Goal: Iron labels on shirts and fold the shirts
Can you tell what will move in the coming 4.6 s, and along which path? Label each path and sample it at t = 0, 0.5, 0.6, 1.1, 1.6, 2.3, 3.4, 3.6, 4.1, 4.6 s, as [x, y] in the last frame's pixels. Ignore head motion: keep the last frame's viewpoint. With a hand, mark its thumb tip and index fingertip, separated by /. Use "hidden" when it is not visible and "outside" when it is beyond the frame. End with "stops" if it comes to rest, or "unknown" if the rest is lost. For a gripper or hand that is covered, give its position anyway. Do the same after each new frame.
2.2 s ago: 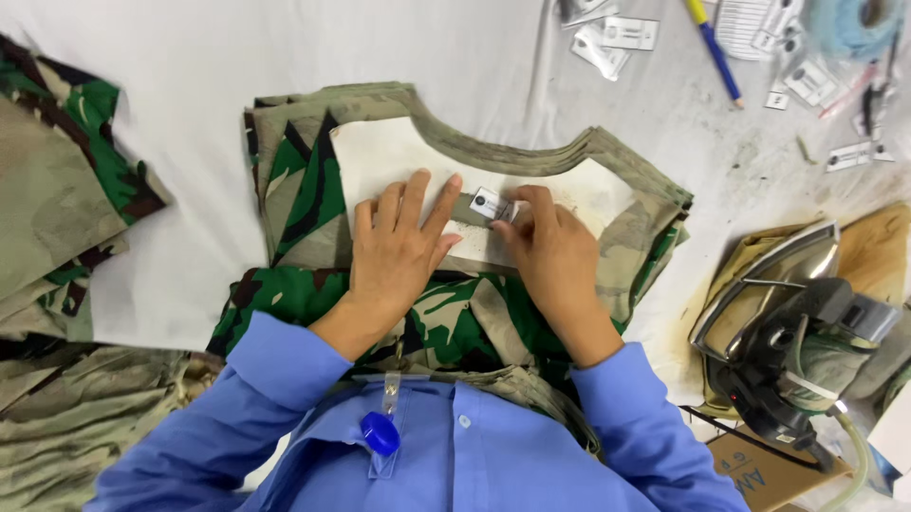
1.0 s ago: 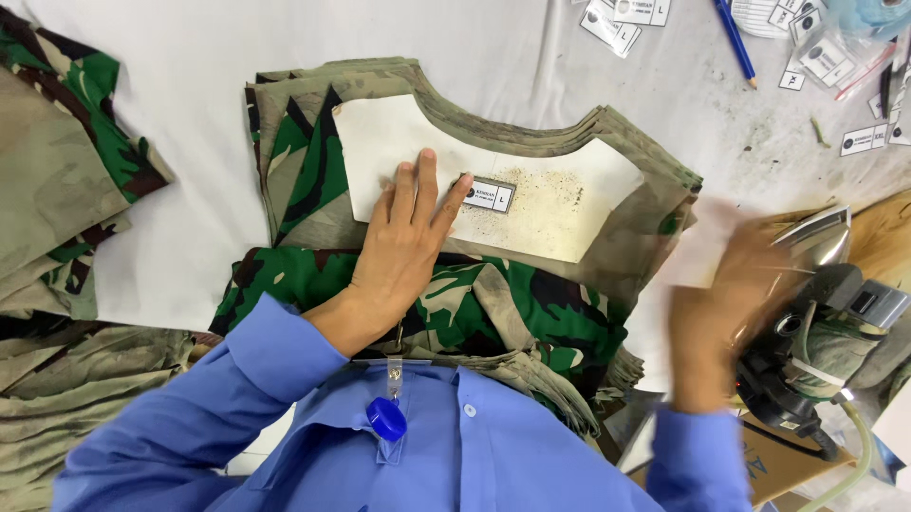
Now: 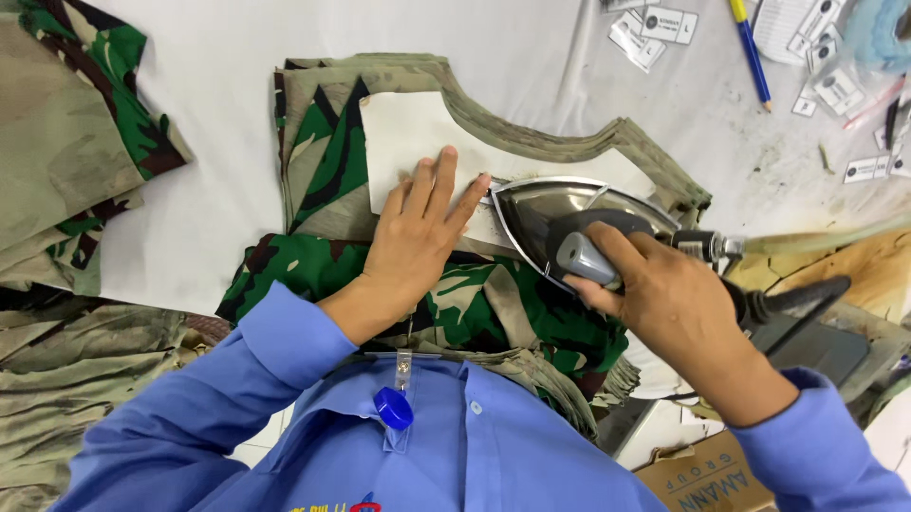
white cardboard neckline template: [491, 168] [491, 168] [506, 177] [486, 94] outside outside outside outside outside outside
steam iron: [598, 242] [628, 285] [704, 311] [784, 326] stops
camouflage shirt panel: [463, 296] [463, 296] [463, 296] [450, 302] [485, 286] [488, 196] [489, 206] [501, 206] [494, 257] [494, 257]
left hand: [466, 213]/[487, 174] [400, 136]/[378, 87] [387, 128]/[375, 97] [285, 31]/[239, 10] [385, 263]/[390, 266] [393, 129]/[377, 109] [459, 200]/[456, 108] [459, 198]/[458, 107] unknown
right hand: [572, 287]/[594, 234] [629, 304]/[646, 250] [746, 294]/[754, 277] [519, 360]/[542, 332] [666, 245]/[668, 251] [669, 186]/[670, 186] [568, 163]/[558, 179] [649, 197]/[662, 181] [606, 193]/[633, 152] [611, 196]/[640, 155]

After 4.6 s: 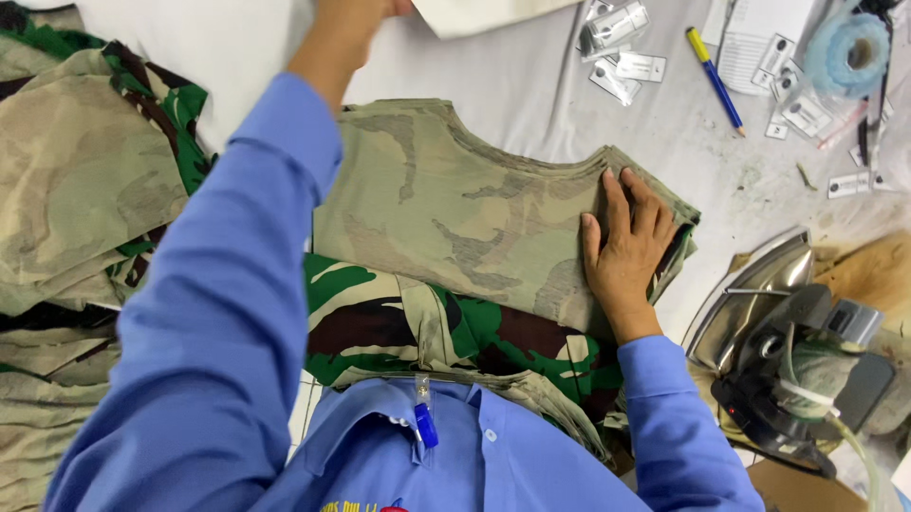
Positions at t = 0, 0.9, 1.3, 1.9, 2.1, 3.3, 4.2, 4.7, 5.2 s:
white cardboard neckline template: [484, 13] [500, 202] [504, 197] [498, 193] [498, 193] [498, 193] [498, 193] [498, 193] [498, 201]
steam iron: [780, 341] [780, 341] [780, 341] [780, 341] [780, 341] [780, 341] [703, 312] [579, 261] [752, 346]
white size label: [641, 67] [641, 67] [641, 67] [637, 63] [650, 92] [496, 216] stops
left hand: outside [428, 184]/[429, 150] [473, 231]/[474, 176] [480, 233]/[472, 172] [474, 240]/[471, 172] [471, 240]/[483, 192] [468, 239]/[482, 199] [459, 241]/[476, 194] [390, 159]/[375, 131]
right hand: [587, 211]/[608, 174] [602, 228]/[610, 243] [603, 226]/[641, 216] [644, 74]/[657, 60] [653, 106]/[671, 103] [516, 238]/[508, 214] [745, 312]/[760, 285] [546, 294]/[582, 264] [828, 325]/[814, 320]

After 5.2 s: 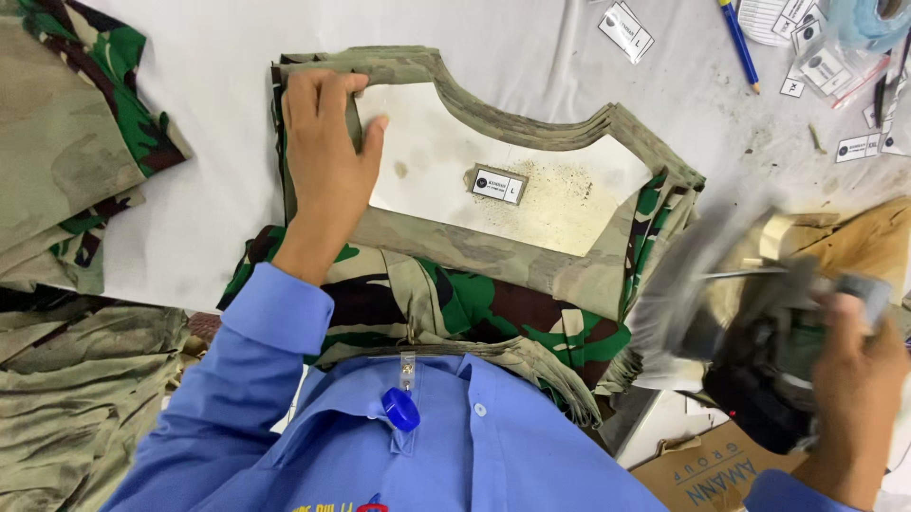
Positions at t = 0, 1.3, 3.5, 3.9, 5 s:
white cardboard neckline template: [501, 169] [279, 14] [279, 14] [279, 14] [282, 1]
steam iron: [754, 320] [803, 330] stops
camouflage shirt panel: [455, 303] [443, 312] [483, 206] [484, 205] [486, 258]
left hand: [379, 120]/[361, 87] [422, 313]/[412, 283] [431, 190]/[413, 90] [418, 180]/[395, 89] outside
right hand: [839, 303]/[822, 296] [464, 346]/[481, 339] [588, 216]/[598, 189] [582, 161]/[573, 126] [523, 173]/[508, 148]

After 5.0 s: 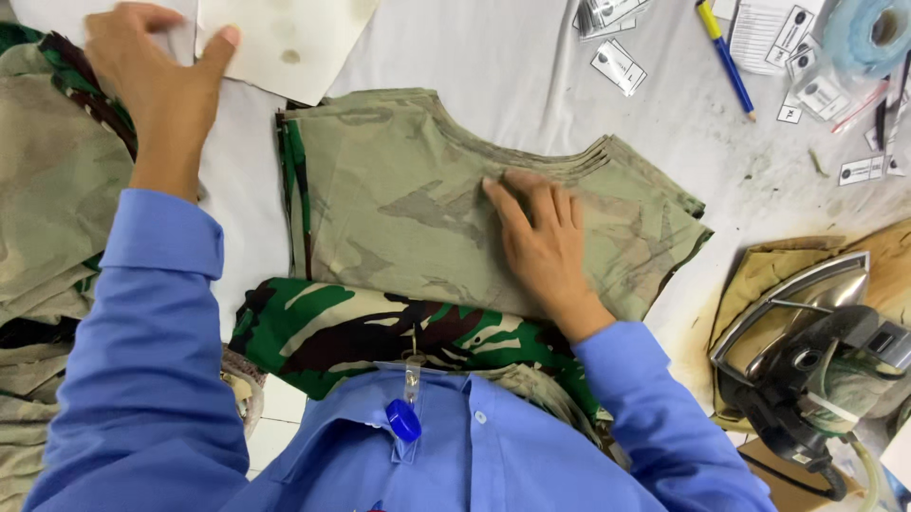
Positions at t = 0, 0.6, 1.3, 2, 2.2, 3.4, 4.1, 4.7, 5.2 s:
white cardboard neckline template: [282, 43] [492, 241] [501, 203] [494, 199] [494, 199] [494, 199] [494, 199] [494, 199] [490, 217]
steam iron: [811, 356] [811, 356] [811, 356] [811, 356] [811, 356] [803, 340] [590, 277] [610, 302] [796, 340]
white size label: [618, 67] [618, 67] [618, 67] [621, 51] [619, 51] [492, 218] stops
left hand: [221, 23]/[161, 26] [386, 189]/[381, 175] [471, 227]/[471, 173] [467, 235]/[469, 168] [465, 235]/[467, 167] [454, 245]/[477, 200] [455, 248]/[477, 201] [398, 181]/[363, 130] [355, 165]/[348, 159]
right hand: [515, 202]/[499, 179] [618, 247]/[616, 247] [609, 223]/[649, 210] [624, 66]/[643, 54] [626, 68]/[647, 46] [856, 337]/[894, 352] [595, 311]/[618, 263] [624, 310]/[635, 280] [815, 314]/[833, 329]

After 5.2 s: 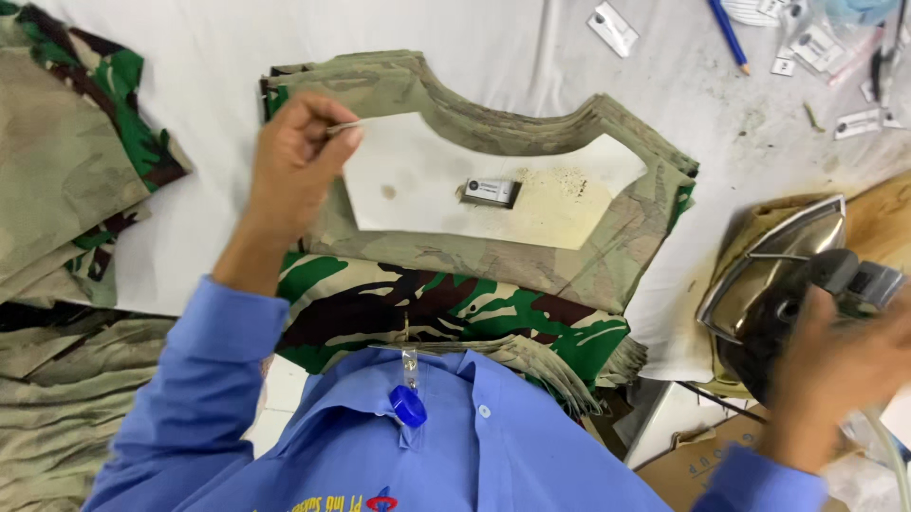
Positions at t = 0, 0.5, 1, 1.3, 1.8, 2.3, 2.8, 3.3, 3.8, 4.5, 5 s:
white cardboard neckline template: [492, 182] [405, 40] [405, 40] [405, 40] [405, 40] [405, 40] [405, 40] [405, 40] [405, 40] outside [480, 227]
camouflage shirt panel: [455, 306] [441, 309] [455, 287] [471, 272] [473, 231] [469, 262] [479, 220] [483, 215] [437, 192] stops
left hand: [356, 133]/[348, 126] [335, 315]/[325, 301] [382, 253]/[359, 216] [352, 208]/[353, 200] [336, 116]/[333, 132] [405, 248]/[394, 192] [350, 106]/[350, 104] [353, 107]/[349, 106] [274, 130]/[294, 73] outside [370, 168]/[361, 151]
right hand: [819, 276]/[837, 290] [553, 344]/[560, 341] [589, 295]/[601, 289] [613, 291]/[610, 291] [614, 311]/[586, 318] [561, 297]/[562, 291] [647, 170]/[655, 142] [490, 312]/[462, 306] [639, 219]/[649, 188] [605, 316]/[596, 334] [632, 211]/[619, 192]

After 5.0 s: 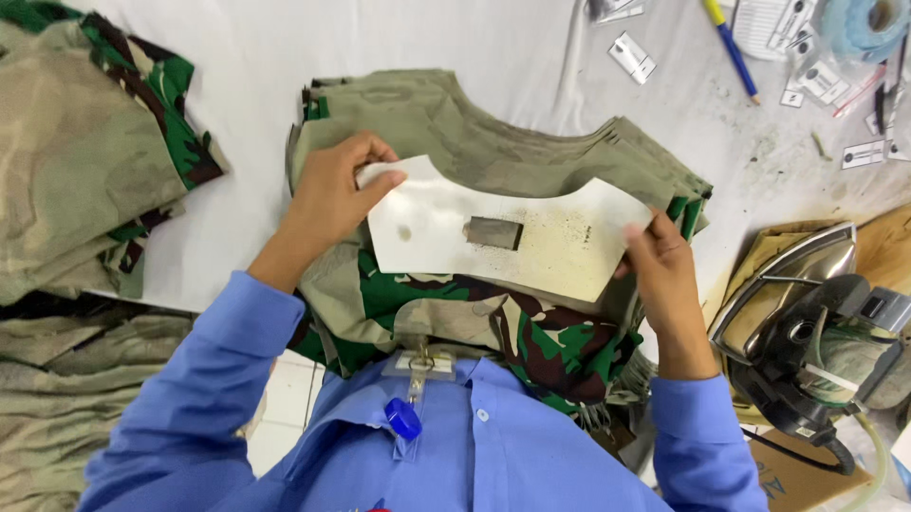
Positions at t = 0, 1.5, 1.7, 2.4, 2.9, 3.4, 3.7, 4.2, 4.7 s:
white cardboard neckline template: [498, 232] [502, 186] stops
steam iron: [804, 327] [804, 327] [804, 327] [804, 327] [804, 327] [804, 327] [804, 327] [811, 321] [689, 278]
white size label: [632, 57] [634, 48] [637, 46] [498, 199] stops
left hand: [397, 171]/[389, 155] [473, 223]/[474, 159] [471, 224]/[473, 158] [475, 215]/[472, 164] [470, 233]/[482, 188] [466, 233]/[481, 191] [465, 233]/[481, 191] [442, 223]/[478, 194] [441, 227]/[479, 197]
right hand: [645, 224]/[632, 206] [642, 61]/[657, 56] [655, 60]/[657, 56] [528, 219]/[520, 199] [536, 224]/[521, 208] [542, 230]/[526, 210] [541, 229]/[520, 209] [865, 301]/[877, 320] [735, 280]/[751, 256]

